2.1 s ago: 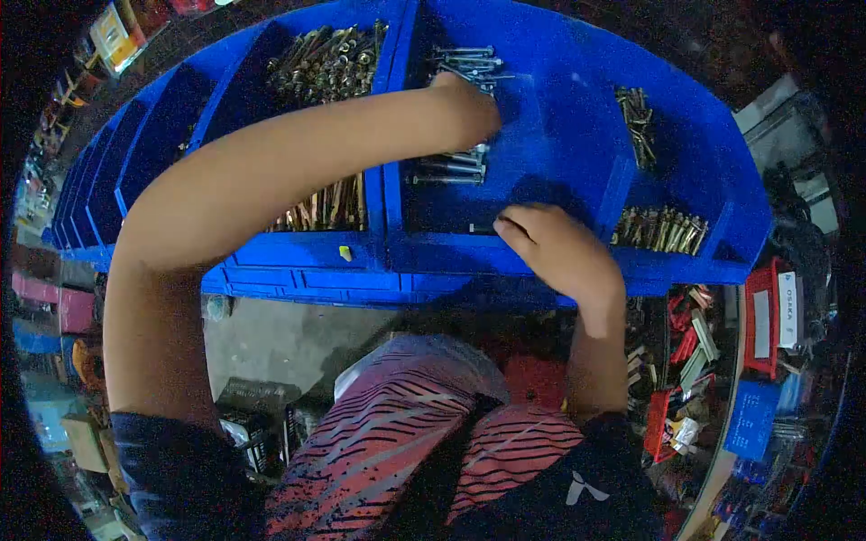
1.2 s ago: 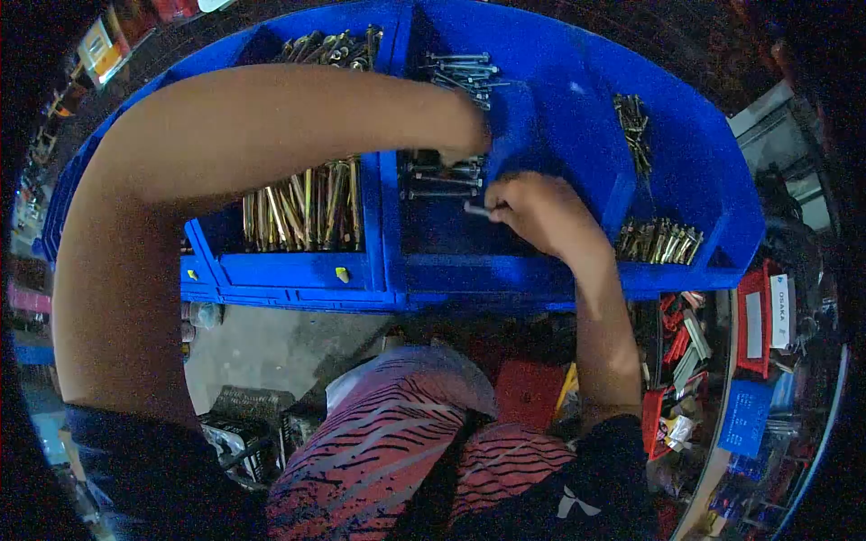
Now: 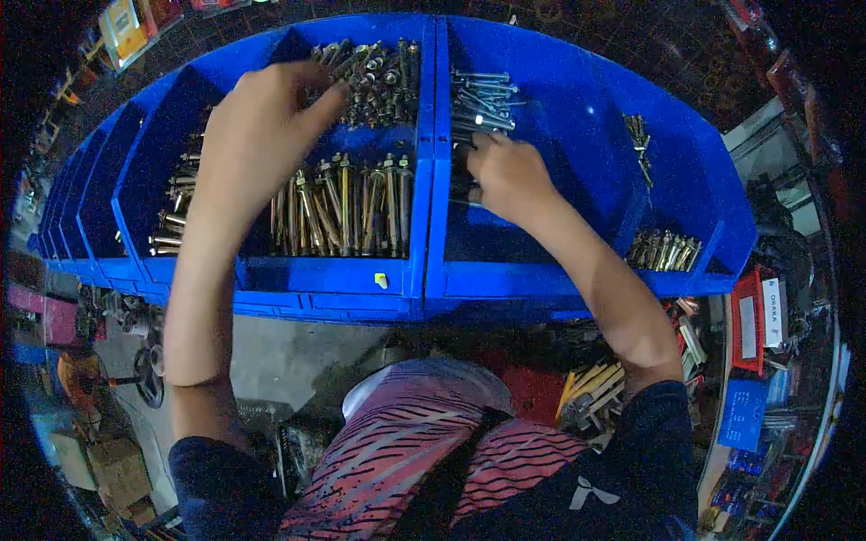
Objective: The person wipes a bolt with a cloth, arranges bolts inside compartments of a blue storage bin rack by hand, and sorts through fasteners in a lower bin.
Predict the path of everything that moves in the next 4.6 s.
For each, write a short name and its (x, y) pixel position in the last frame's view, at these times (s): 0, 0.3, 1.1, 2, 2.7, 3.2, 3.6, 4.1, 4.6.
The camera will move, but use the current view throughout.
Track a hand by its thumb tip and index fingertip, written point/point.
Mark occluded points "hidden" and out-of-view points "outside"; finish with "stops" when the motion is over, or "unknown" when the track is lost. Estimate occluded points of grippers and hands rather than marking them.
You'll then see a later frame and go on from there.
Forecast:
left hand: (347, 91)/(323, 91) (281, 193)/(281, 201) (461, 444)/(507, 424) (332, 505)/(361, 486) (385, 390)/(379, 376) (362, 296)/(347, 275) stops
right hand: (477, 192)/(480, 165) (484, 218)/(498, 199) (534, 306)/(544, 303) (548, 286)/(551, 291) (480, 395)/(481, 391) (469, 450)/(472, 439) (457, 465)/(460, 449) (455, 453)/(458, 442) (467, 454)/(470, 445)

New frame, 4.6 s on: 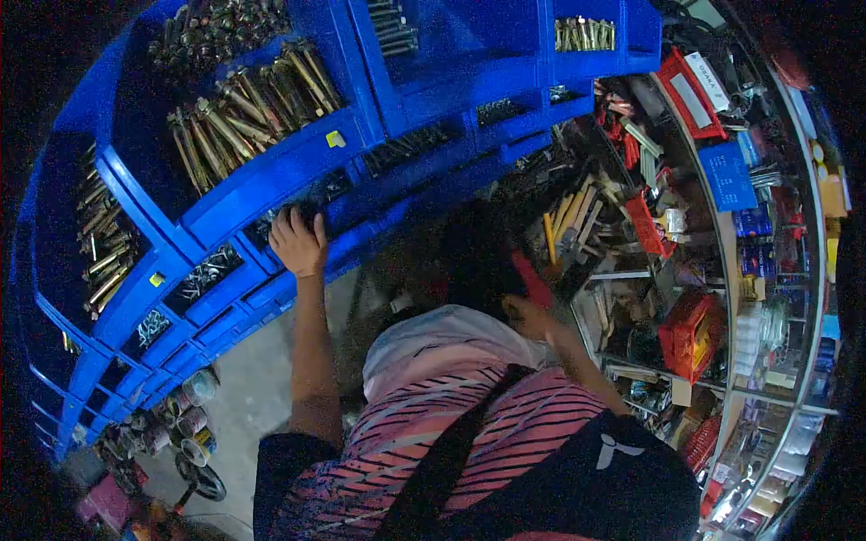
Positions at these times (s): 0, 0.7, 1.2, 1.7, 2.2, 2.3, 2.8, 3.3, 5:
left hand: (317, 213)/(294, 206) (313, 213)/(287, 211) (377, 272)/(368, 271) (459, 339)/(458, 336) (481, 291)/(476, 288) (480, 288)/(476, 285) (475, 280)/(470, 278) (472, 284)/(468, 281) unknown
right hand: (509, 319)/(506, 308) (539, 300)/(531, 288) (544, 273)/(537, 266) (560, 272)/(547, 266) (474, 276)/(468, 268) (474, 276)/(467, 268) (469, 281)/(463, 273) (457, 287)/(451, 279) unknown

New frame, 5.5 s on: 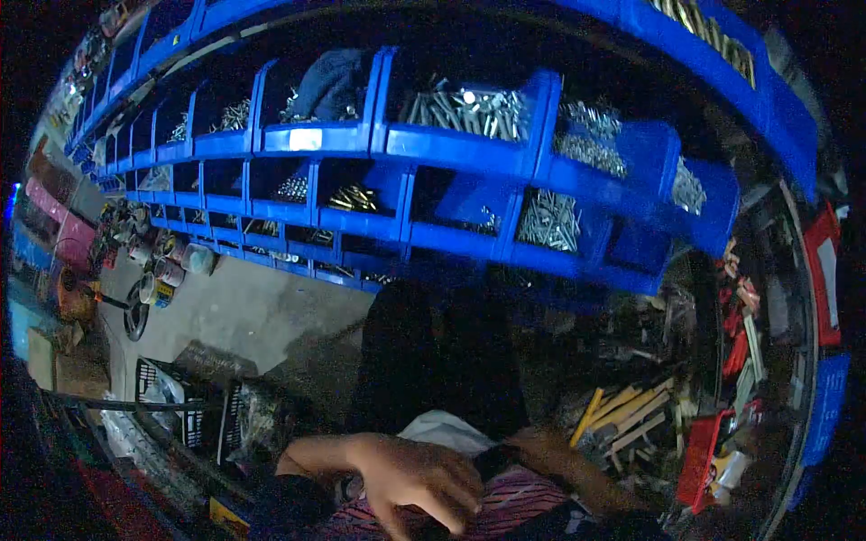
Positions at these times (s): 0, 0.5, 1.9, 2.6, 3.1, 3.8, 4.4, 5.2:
left hand: outside/(461, 530) (538, 504)/(563, 486) (456, 218)/(462, 204) (457, 224)/(458, 221) (452, 222)/(449, 222) (446, 216)/(441, 216) (449, 208)/(448, 204) (445, 209)/(445, 200)
right hand: (519, 455)/(505, 441) (496, 423)/(480, 414) (463, 228)/(468, 228) (459, 223)/(463, 224) (463, 225)/(464, 222) (462, 216)/(464, 208) (473, 213)/(473, 198) (458, 199)/(460, 176)

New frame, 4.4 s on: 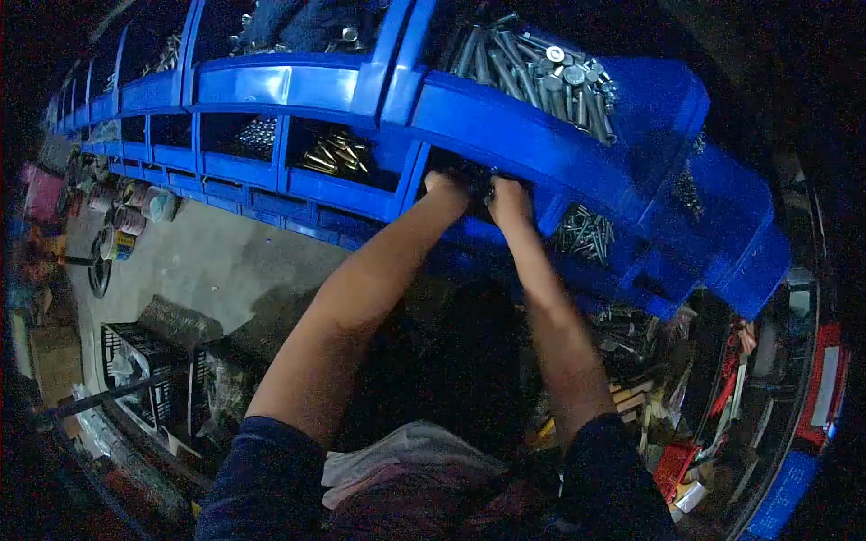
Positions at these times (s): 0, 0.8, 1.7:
right hand: (493, 191)/(496, 173) (479, 172)/(486, 143) (474, 175)/(464, 152)

